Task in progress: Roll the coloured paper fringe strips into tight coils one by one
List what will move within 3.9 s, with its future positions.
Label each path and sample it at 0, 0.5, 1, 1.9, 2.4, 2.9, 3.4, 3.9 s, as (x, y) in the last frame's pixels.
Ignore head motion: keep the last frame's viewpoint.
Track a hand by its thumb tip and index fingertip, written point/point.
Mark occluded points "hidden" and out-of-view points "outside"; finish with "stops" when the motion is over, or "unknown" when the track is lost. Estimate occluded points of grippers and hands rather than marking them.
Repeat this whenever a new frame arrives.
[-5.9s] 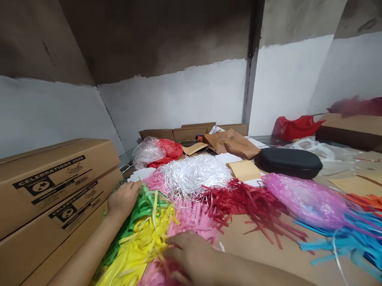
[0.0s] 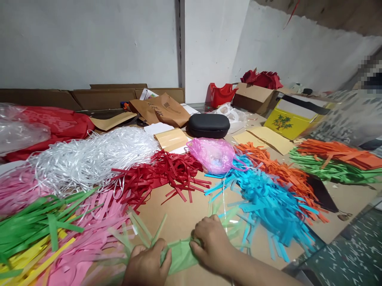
light green paper fringe strip: (181, 255) (184, 249) (180, 245) (182, 242) (178, 242) (181, 240) (180, 248) (184, 243)
left hand: (165, 246)/(164, 251) (173, 268)/(176, 259) (164, 247)/(161, 258) (169, 246)/(174, 249) (162, 247)/(159, 252) (172, 251)/(175, 248) (177, 251)/(174, 247) (165, 248)/(171, 248)
right hand: (193, 243)/(196, 242) (197, 255)/(197, 250) (196, 236)/(200, 239) (190, 240)/(188, 233) (196, 231)/(196, 230) (193, 232)/(195, 236) (191, 239)/(192, 241) (199, 235)/(197, 233)

